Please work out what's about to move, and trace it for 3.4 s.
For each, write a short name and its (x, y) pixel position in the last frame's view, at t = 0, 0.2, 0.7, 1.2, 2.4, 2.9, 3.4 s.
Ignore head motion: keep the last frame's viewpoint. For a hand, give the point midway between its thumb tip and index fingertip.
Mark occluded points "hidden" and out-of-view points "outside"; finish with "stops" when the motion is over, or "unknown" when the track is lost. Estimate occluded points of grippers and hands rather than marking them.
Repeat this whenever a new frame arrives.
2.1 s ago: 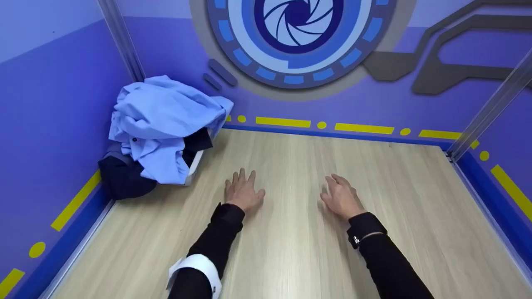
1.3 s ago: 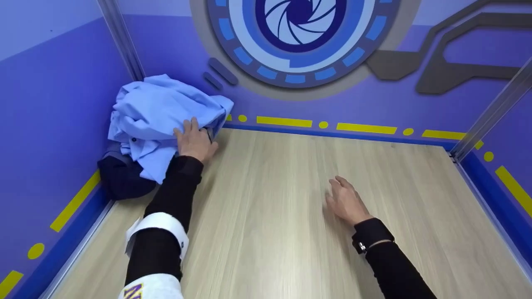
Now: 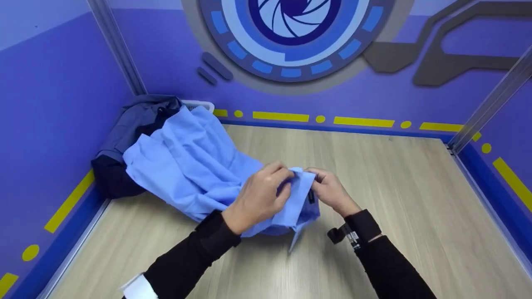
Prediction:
light blue long-sleeved shirt: (212, 176) (217, 178) (223, 180) (226, 179) (291, 210) (288, 199) (303, 185)
left hand: (293, 182) (283, 184) (316, 221) (283, 210) unknown
right hand: (304, 182) (312, 176) (317, 164) (335, 160) (321, 203) (345, 191) (364, 162)

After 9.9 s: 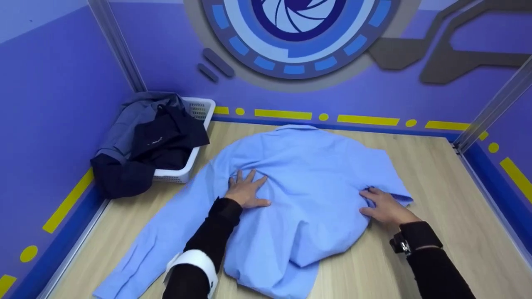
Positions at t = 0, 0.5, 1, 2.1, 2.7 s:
light blue long-sleeved shirt: (295, 199) (295, 196) (294, 187) (295, 202) (295, 204)
left hand: (271, 192) (284, 248) (286, 247) (252, 236) (233, 220)
right hand: (362, 204) (351, 239) (342, 221) (319, 260) (340, 252)

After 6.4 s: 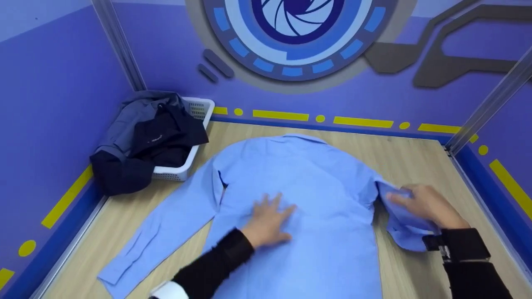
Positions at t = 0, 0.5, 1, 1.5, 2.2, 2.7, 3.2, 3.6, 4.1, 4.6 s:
light blue long-sleeved shirt: (295, 212) (294, 208) (293, 202) (290, 204) (288, 208) stops
left hand: (298, 228) (277, 209) (273, 198) unknown
right hand: (394, 199) (355, 221) (377, 218) (423, 193) (380, 232) (381, 246) (339, 219) (369, 202) (368, 207) (371, 197)

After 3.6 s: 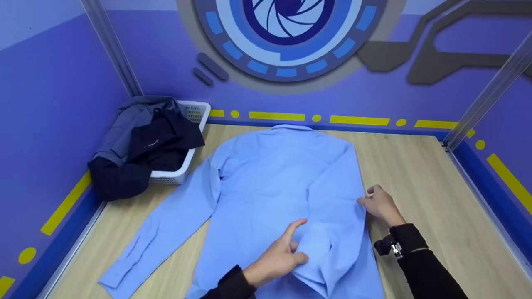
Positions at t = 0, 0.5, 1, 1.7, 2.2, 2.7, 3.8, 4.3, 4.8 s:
light blue long-sleeved shirt: (283, 208) (283, 209) (283, 206) (282, 208) (268, 205) (264, 207) stops
left hand: (311, 248) (330, 290) (329, 250) (260, 182) (226, 130) (213, 125) (219, 128) stops
right hand: (366, 200) (365, 205) (368, 195) (359, 233) (322, 226) (355, 279) unknown

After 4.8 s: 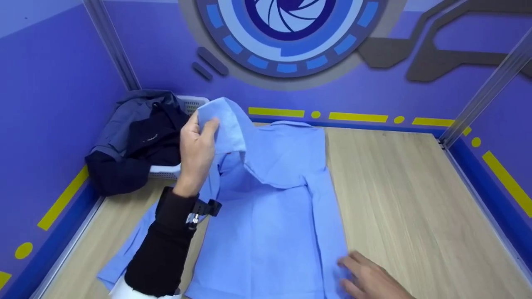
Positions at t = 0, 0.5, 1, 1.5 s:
left hand: (219, 124) (219, 203) unknown

